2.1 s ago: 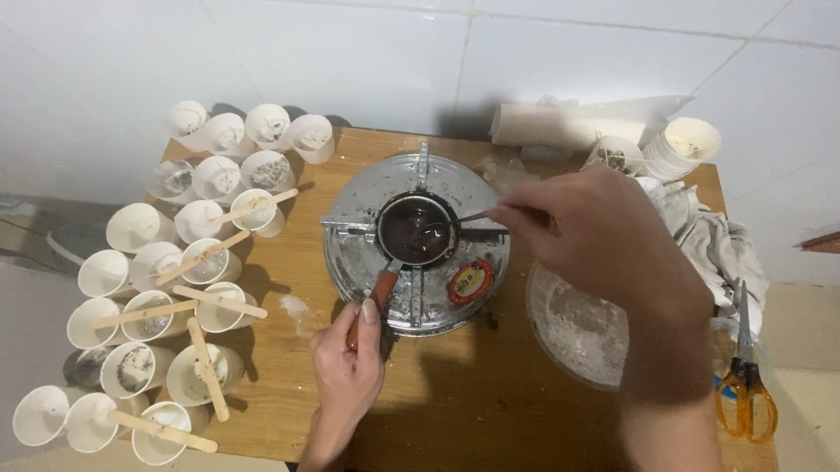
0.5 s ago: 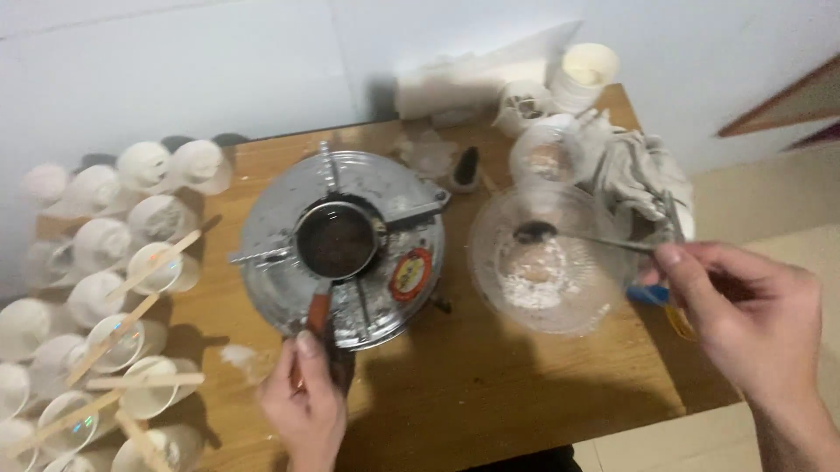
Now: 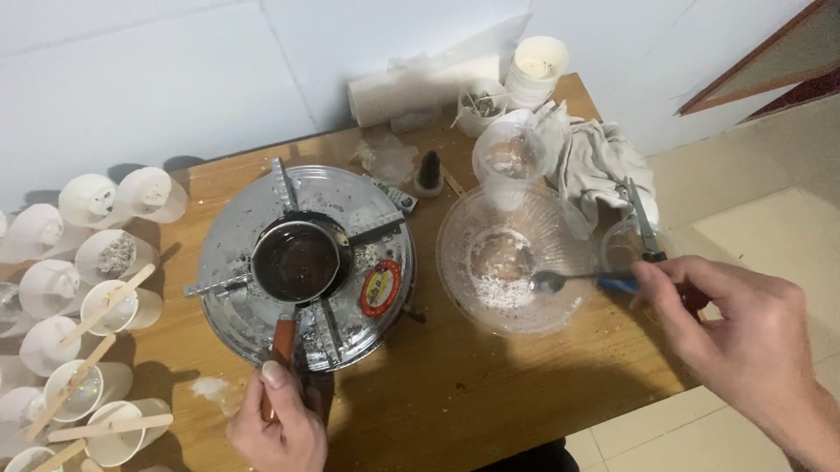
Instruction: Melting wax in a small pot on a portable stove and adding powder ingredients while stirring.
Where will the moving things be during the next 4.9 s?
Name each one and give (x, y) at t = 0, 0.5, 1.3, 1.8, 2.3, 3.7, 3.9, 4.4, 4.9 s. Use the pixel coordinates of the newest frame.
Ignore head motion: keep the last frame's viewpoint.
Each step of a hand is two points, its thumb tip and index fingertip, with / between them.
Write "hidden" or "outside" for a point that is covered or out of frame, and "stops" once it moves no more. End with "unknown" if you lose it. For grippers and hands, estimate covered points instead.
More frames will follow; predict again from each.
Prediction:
metal spoon: (593, 277) (559, 287) (589, 255) (574, 266) (531, 280) (502, 237) (442, 224) (320, 231) (309, 288)
left hand: (269, 370)/(298, 396) (270, 369)/(298, 395) (272, 368)/(299, 402) (272, 369)/(299, 399) (275, 370)/(297, 397) (285, 369)/(303, 389) (288, 370)/(306, 391) (282, 369)/(303, 391) (289, 366)/(310, 386)
right hand: (642, 271)/(650, 303) (602, 296)/(608, 297) (639, 257)/(638, 281) (619, 248)/(634, 299) (568, 261)/(568, 296) (546, 198)/(551, 247) (492, 169)/(500, 221) (339, 211)/(358, 238) (333, 306)/(322, 286)

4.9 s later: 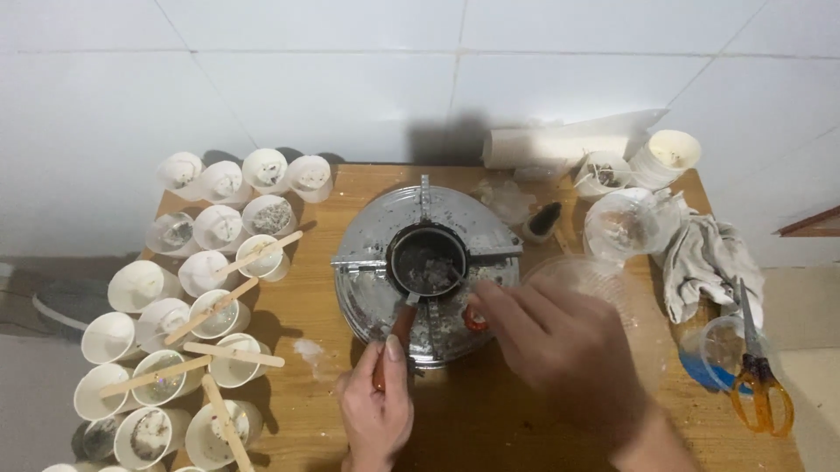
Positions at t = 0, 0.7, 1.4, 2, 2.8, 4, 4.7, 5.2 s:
metal spoon: (459, 283) (460, 277) (464, 249) (476, 259) (476, 259) (460, 262) (460, 236) (463, 243)
wide clear plastic bowl: (588, 325) (588, 325) (588, 325) (588, 325) (617, 318) (638, 321) stops
left hand: (393, 349)/(400, 375) (393, 350)/(401, 377) (396, 351)/(399, 382) (385, 351)/(400, 371) (388, 351)/(396, 383) (387, 350)/(389, 385) stops
right hand: (474, 303)/(475, 284) (470, 283)/(483, 285) (482, 241)/(493, 255) (519, 287)/(530, 268) (687, 293)/(723, 318) (457, 261)/(504, 285) (476, 226)/(490, 239) (473, 238)/(482, 243)

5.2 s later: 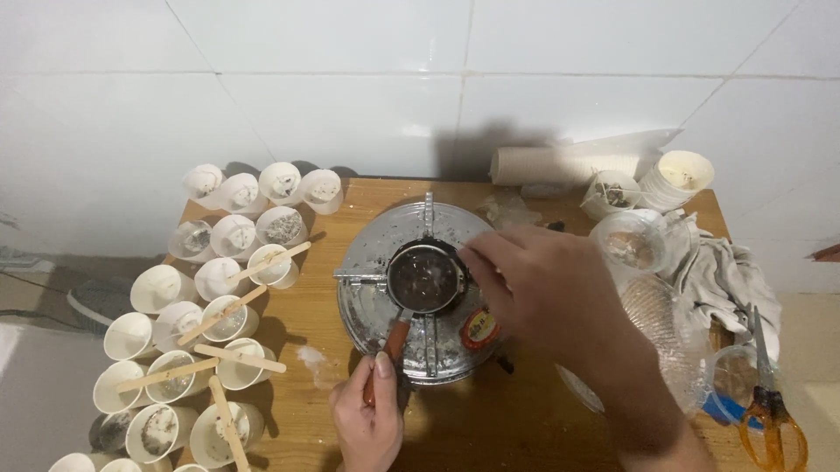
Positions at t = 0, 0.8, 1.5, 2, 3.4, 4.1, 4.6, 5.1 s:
metal spoon: (454, 261) (456, 271) (448, 267) (446, 268) (475, 248) (464, 273) (458, 270) (457, 269)
right hand: (465, 256)/(475, 261) (471, 267)/(488, 280) (456, 261)/(476, 277) (457, 272)/(468, 276) (505, 221)/(519, 265) (478, 265)/(507, 289) (469, 265)/(492, 284) (468, 269)/(482, 288)

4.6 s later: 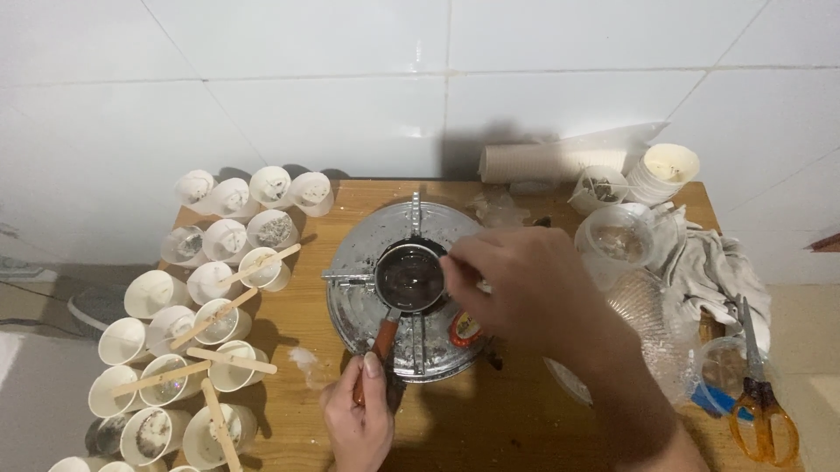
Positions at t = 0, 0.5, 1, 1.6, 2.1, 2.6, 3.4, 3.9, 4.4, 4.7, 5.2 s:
right hand: (450, 262)/(473, 281) (450, 267)/(465, 286) (455, 261)/(483, 292) (453, 255)/(480, 279) (457, 267)/(489, 288) (446, 273)/(480, 302) (442, 268)/(468, 289) (444, 273)/(474, 295) (462, 265)/(493, 288) (448, 271)/(475, 291) (456, 269)/(481, 290)

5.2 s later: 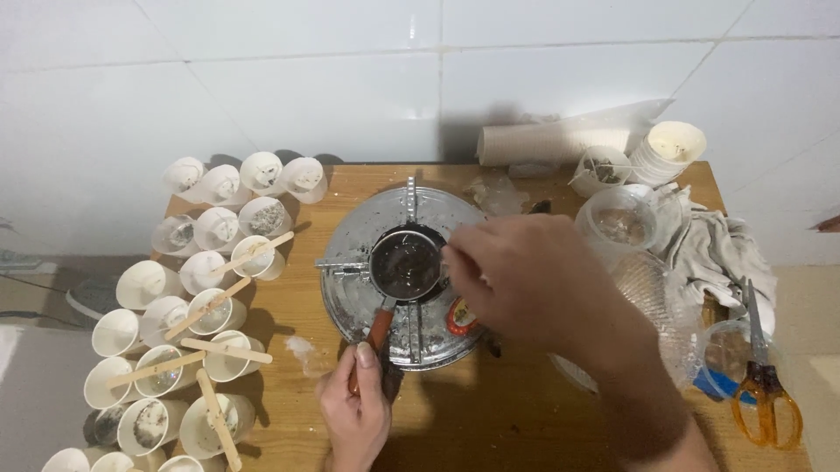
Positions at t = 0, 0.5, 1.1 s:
left hand: (367, 354)/(375, 389) (359, 353)/(373, 385) (348, 353)/(364, 386)
right hand: (452, 254)/(477, 275) (463, 236)/(484, 252) (461, 252)/(494, 274)

